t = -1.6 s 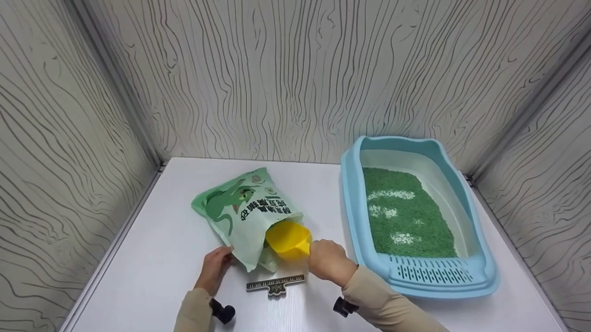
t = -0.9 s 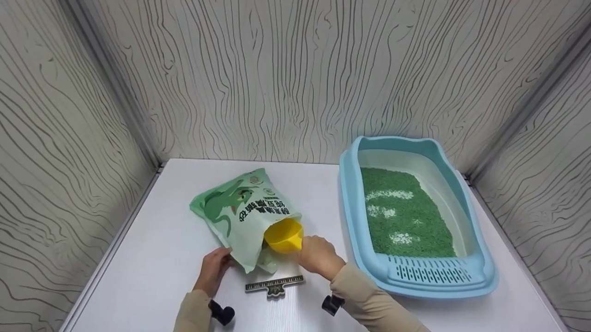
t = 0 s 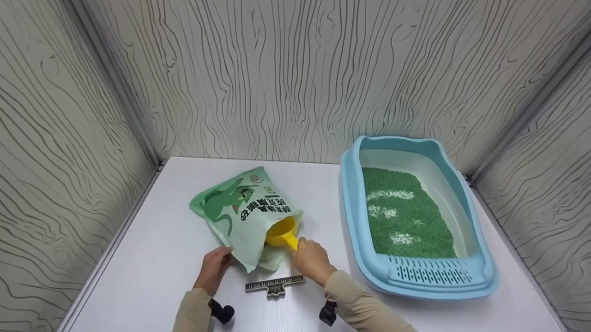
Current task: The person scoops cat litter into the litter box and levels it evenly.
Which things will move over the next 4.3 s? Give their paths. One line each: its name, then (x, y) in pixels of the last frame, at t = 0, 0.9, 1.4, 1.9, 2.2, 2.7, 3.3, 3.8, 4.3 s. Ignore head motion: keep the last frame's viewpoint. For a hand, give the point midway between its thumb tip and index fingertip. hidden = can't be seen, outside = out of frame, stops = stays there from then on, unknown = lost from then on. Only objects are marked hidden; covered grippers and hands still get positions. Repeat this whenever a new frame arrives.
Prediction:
right hand: (303, 259) (300, 257) (303, 258) (304, 260) (305, 259) (306, 261) (314, 267) (320, 267) (326, 268)

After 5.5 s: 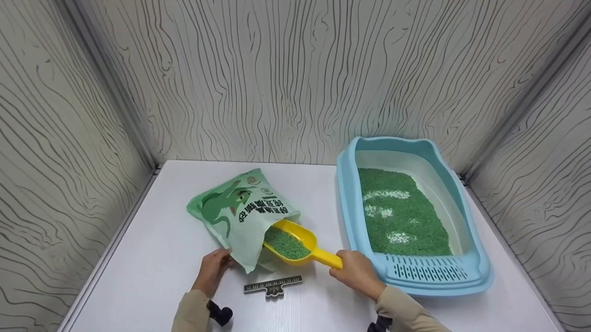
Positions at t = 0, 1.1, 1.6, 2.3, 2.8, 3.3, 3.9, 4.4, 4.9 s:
yellow plastic scoop: (296, 244) (310, 246) (320, 244) (332, 224) (342, 217) (353, 208) (366, 202) (384, 196) (396, 198)
right hand: (341, 276) (366, 279) (379, 275) (383, 264) (390, 257) (401, 250) (414, 245) (430, 243) (442, 246)

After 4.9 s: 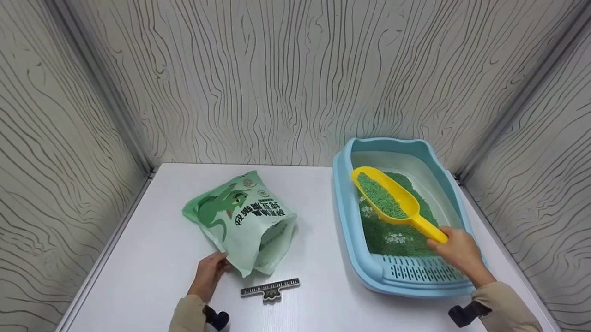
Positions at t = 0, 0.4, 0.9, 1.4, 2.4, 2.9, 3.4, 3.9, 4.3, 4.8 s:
yellow plastic scoop: (392, 199) (403, 198) (414, 197) (421, 197) (422, 199) (423, 204) (423, 205) (422, 206) (419, 204) (411, 203)
right hand: (438, 247) (447, 246) (453, 241) (460, 240) (454, 233) (453, 233) (452, 230) (451, 226) (447, 223) (438, 222)

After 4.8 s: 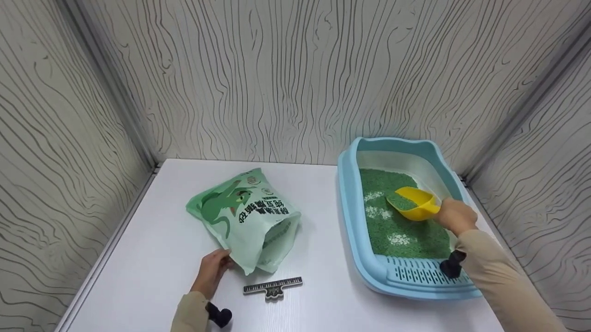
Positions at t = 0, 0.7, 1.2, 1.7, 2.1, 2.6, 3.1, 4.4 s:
yellow plastic scoop: (416, 205) (400, 202) (409, 199) (422, 196) (430, 195) (433, 197) (434, 193) (424, 199)
right hand: (444, 224) (435, 225) (442, 225) (451, 223) (456, 224) (461, 227) (462, 221) (458, 241)

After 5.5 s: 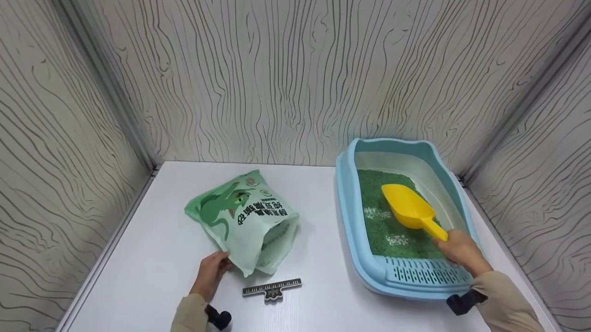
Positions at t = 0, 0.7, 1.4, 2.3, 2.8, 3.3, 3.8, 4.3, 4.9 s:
yellow plastic scoop: (412, 209) (407, 205) (400, 196) (384, 194) (374, 196) (363, 201) (351, 214) (342, 227) (330, 241)
right hand: (445, 250) (442, 245) (437, 241) (426, 238) (417, 238) (409, 244) (399, 252) (391, 261) (382, 273)

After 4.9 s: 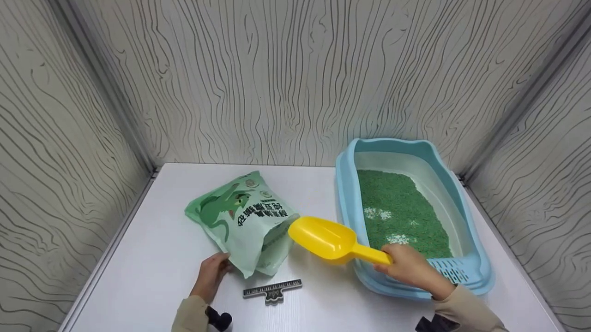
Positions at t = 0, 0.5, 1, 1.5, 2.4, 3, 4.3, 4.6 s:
yellow plastic scoop: (331, 242) (323, 249) (313, 254) (310, 255) (304, 263) (298, 264) (279, 247) (277, 239)
right hand: (382, 274) (373, 277) (363, 279) (360, 279) (350, 284) (341, 291) (306, 272) (296, 260)

